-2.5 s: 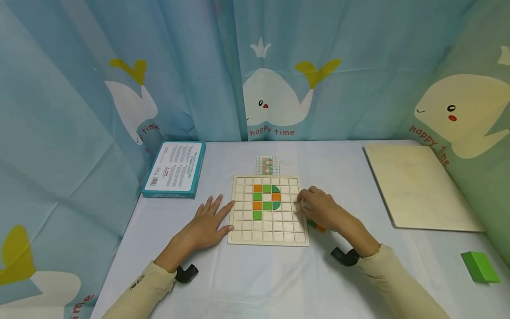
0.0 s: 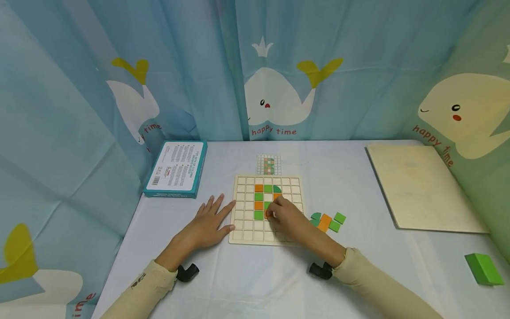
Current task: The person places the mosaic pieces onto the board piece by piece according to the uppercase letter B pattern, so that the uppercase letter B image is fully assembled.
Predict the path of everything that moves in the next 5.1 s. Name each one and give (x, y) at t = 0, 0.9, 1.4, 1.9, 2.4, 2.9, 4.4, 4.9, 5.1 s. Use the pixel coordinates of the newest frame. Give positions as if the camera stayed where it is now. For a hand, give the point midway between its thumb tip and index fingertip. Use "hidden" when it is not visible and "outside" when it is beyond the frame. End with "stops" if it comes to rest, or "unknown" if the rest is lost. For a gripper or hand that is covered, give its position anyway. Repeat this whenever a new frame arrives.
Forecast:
teal quarter-circle tile: (316, 216) (315, 212) (315, 210) (313, 206) (311, 206) (283, 213) (278, 216) stops
right hand: (279, 218) (311, 212) (327, 210) (320, 209) (321, 208) (294, 214) (288, 219) (332, 214) (335, 213)

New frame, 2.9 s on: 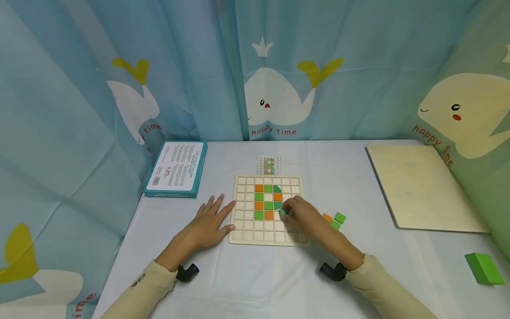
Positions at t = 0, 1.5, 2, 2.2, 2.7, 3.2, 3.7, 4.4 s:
orange square tile: (327, 218) (327, 218) (327, 218) (324, 217) (320, 207) (306, 203) (261, 223) (259, 225)
right hand: (294, 214) (288, 219) (332, 214) (335, 213) (330, 209) (316, 205) (272, 225) (282, 225)

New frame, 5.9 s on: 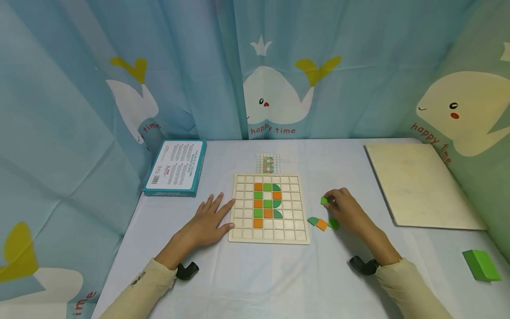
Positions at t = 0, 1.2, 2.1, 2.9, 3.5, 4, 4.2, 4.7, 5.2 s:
green square tile: (324, 201) (279, 223) stops
green square tile: (333, 224) (333, 224) (333, 224) (335, 221) (330, 209) (284, 213) (267, 226) (259, 233) (258, 234)
right hand: (335, 203) (289, 229) (331, 223) (337, 220) (339, 210) (296, 214) (278, 228) (269, 238) (269, 238)

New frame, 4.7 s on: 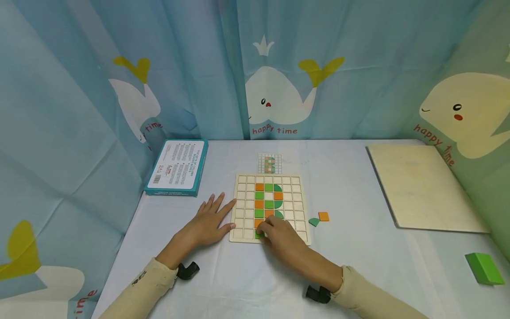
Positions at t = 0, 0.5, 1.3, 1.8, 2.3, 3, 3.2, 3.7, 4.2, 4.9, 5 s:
orange square tile: (324, 216) (324, 216) (323, 216) (321, 213) (311, 203) (270, 234) stops
right hand: (270, 239) (270, 239) (334, 216) (331, 214) (321, 204) (281, 237) (280, 238) (295, 229) (323, 225) (328, 226) (328, 225)

